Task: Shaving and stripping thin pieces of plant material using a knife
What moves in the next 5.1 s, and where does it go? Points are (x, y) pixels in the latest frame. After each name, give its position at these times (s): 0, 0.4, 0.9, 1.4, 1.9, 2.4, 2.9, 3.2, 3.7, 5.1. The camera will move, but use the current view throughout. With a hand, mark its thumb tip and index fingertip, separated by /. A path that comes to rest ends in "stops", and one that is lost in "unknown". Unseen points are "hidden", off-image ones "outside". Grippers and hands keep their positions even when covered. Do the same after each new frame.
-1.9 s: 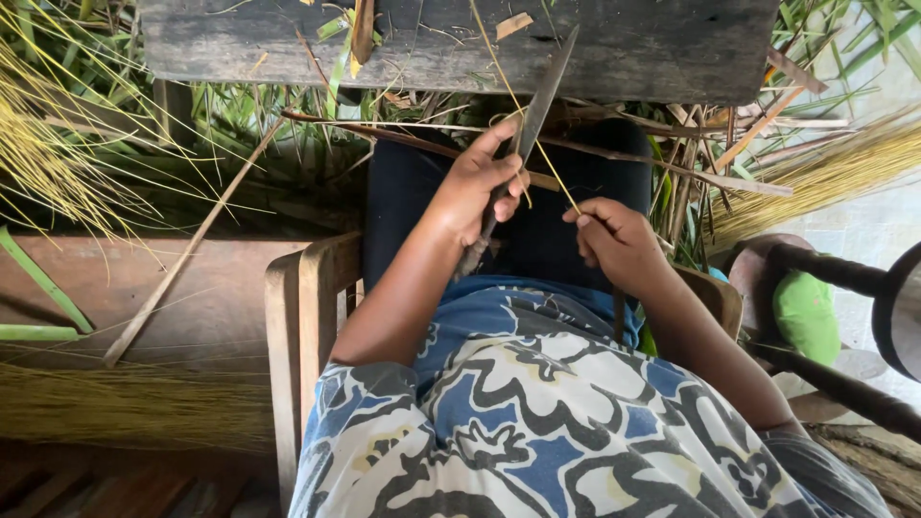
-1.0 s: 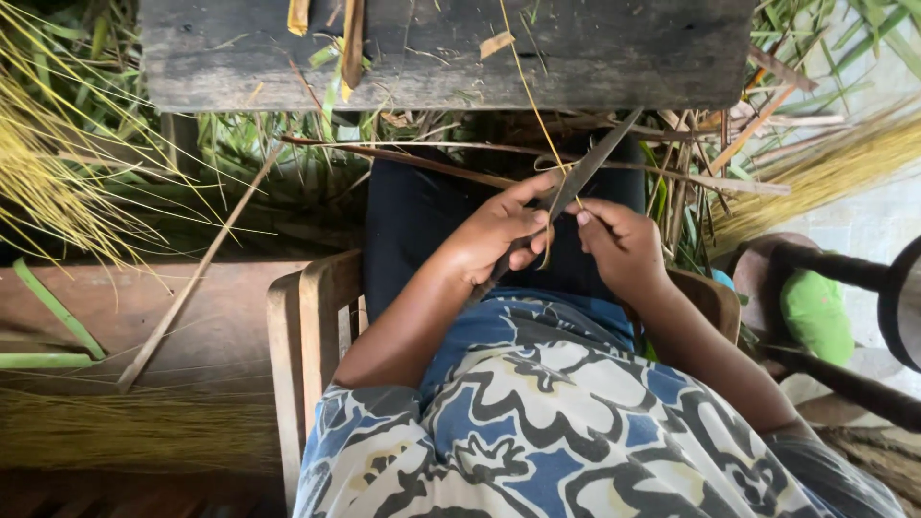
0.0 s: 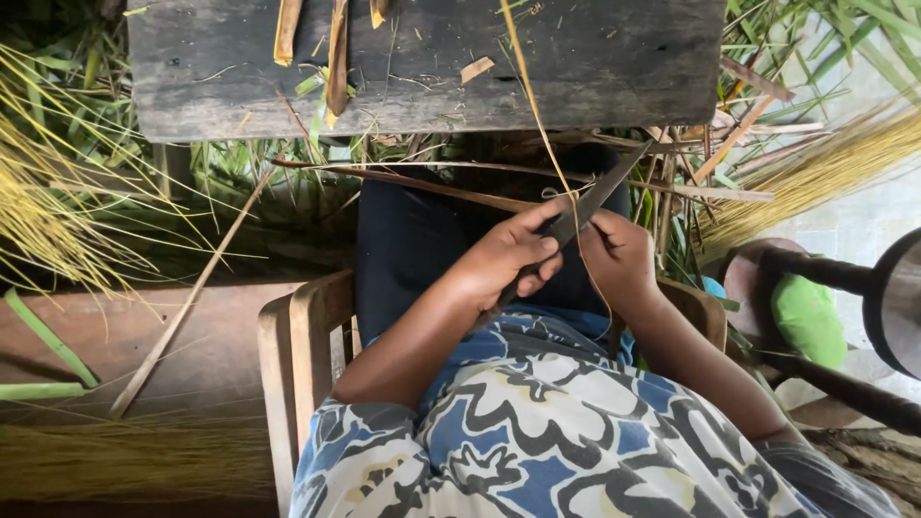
long dark-bladed knife: (564, 226) (543, 205) (563, 228) (560, 221) (556, 215) (554, 216) (572, 230) (572, 224) (550, 209) (476, 190)
thin yellow palm leaf rib: (531, 101) (509, 105) (539, 106) (508, 108) (529, 117) (513, 117) (556, 137) (539, 141) (532, 151) (530, 158)
left hand: (554, 244)/(565, 198) (534, 221)/(540, 177) (554, 243)/(564, 202) (550, 235)/(558, 194) (546, 230)/(554, 190) (547, 225)/(553, 185) (560, 242)/(567, 205) (560, 241)/(569, 203) (546, 220)/(552, 182) (481, 201)/(479, 163)
right hand: (591, 220)/(577, 231) (574, 223)/(569, 216) (582, 220)/(571, 218) (577, 223)/(574, 220) (577, 225)/(567, 222) (572, 222)/(572, 218) (587, 223)/(576, 226) (588, 222)/(581, 230) (577, 221)/(571, 221) (571, 228)/(572, 218)

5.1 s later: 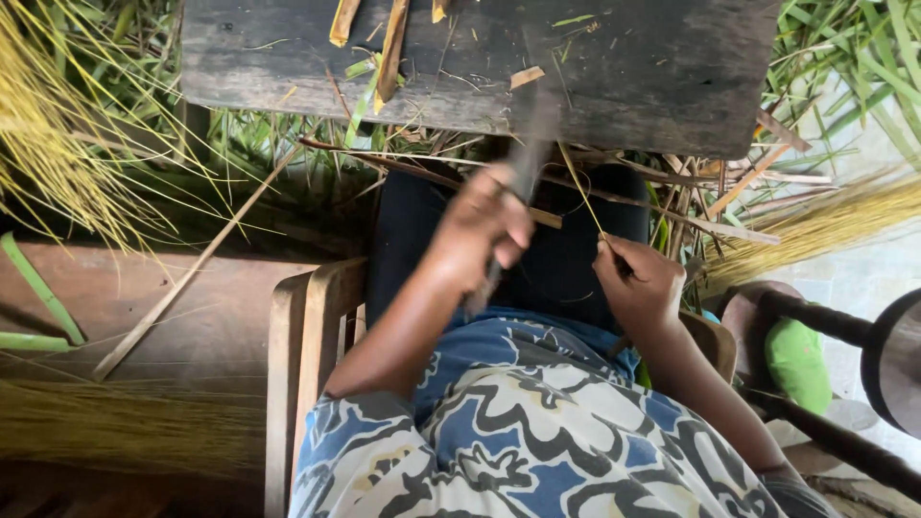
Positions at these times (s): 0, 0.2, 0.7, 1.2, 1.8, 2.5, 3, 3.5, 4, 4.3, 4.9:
long dark-bladed knife: (514, 194) (585, 244) (556, 211) (463, 149) (542, 170) (596, 246) (598, 240) (604, 256) (613, 255) (583, 227) (595, 250)
thin yellow palm leaf rib: (571, 170) (572, 164) (546, 157) (610, 155) (529, 119) (697, 233) (682, 251) (697, 274) (708, 278) (705, 283) (714, 309)
left hand: (518, 205)/(520, 168) (578, 253)/(590, 208) (553, 221)/(562, 177) (476, 163)/(473, 128) (542, 190)/(552, 137) (588, 257)/(603, 225) (596, 249)/(609, 206) (600, 263)/(614, 219) (607, 269)/(624, 223) (584, 245)/(595, 208) (594, 263)/(601, 225)
right hand: (603, 242)/(605, 234) (599, 246)/(603, 238) (604, 242)/(607, 233) (620, 234)/(618, 229) (600, 242)/(604, 233) (705, 225)/(686, 214) (655, 235)/(650, 225) (646, 239)/(656, 232) (655, 238)/(667, 245) (650, 238)/(662, 250) (634, 228)/(622, 242)

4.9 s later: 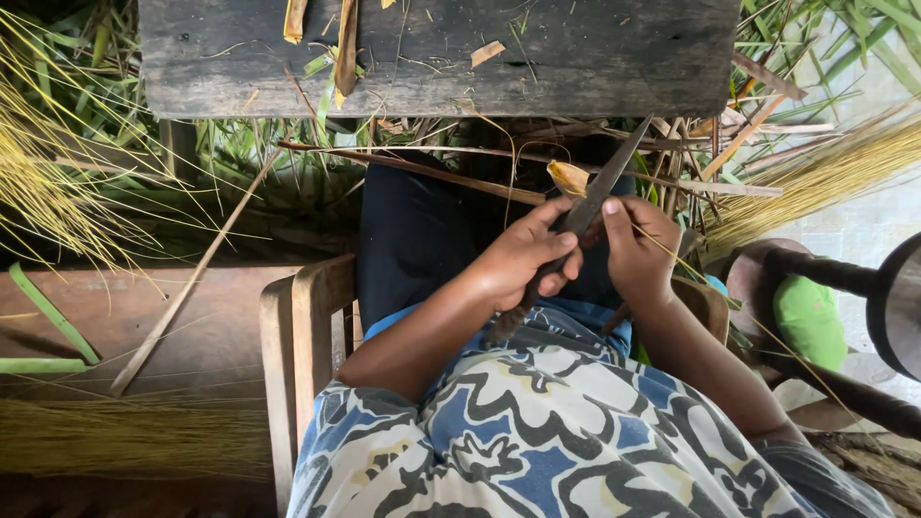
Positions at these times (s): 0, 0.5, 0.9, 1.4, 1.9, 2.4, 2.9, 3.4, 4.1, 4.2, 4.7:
long dark-bladed knife: (574, 224) (583, 225) (549, 198) (508, 195) (564, 222) (540, 202) (551, 228) (512, 205) (515, 205) (528, 225) (545, 212)
thin yellow palm leaf rib: (698, 273) (708, 268) (698, 271) (674, 295) (677, 315) (673, 318) (683, 290) (683, 291) (683, 292) (682, 290) (683, 285)
left hand: (573, 238)/(579, 198) (573, 243)/(586, 194) (549, 211)/(546, 155) (518, 192)/(521, 156) (559, 235)/(567, 195) (540, 210)/(540, 169) (547, 232)/(560, 194) (522, 208)/(530, 171) (524, 211)/(533, 170) (534, 226)/(544, 184) (546, 224)/(555, 178)
right hand: (611, 198)/(600, 214) (627, 200)/(607, 217) (609, 200)/(591, 202) (596, 208)/(589, 210) (589, 211)/(588, 214) (586, 213)/(584, 217) (594, 205)/(584, 217) (599, 208)/(595, 206) stops

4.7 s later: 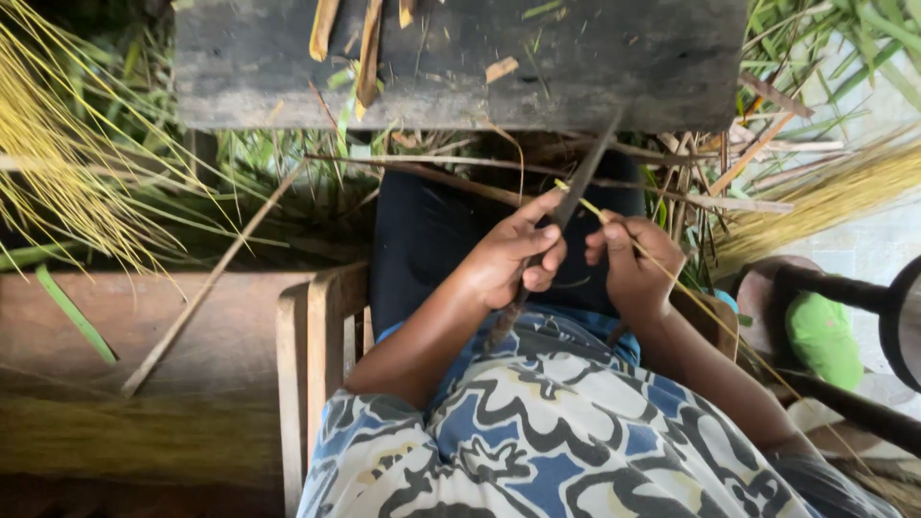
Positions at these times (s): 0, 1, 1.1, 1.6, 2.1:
long dark-bladed knife: (555, 223) (534, 239) (530, 240) (584, 252) (545, 228)
thin yellow palm leaf rib: (691, 295) (741, 275) (751, 260) (710, 291) (655, 213)
left hand: (556, 234)/(565, 191) (546, 235)/(554, 227) (544, 230)/(551, 219) (582, 257)/(598, 212) (546, 230)/(552, 188)
right hand: (613, 222)/(604, 225) (581, 228)/(577, 250) (585, 225)/(580, 244) (613, 221)/(605, 236) (587, 276)/(578, 289)

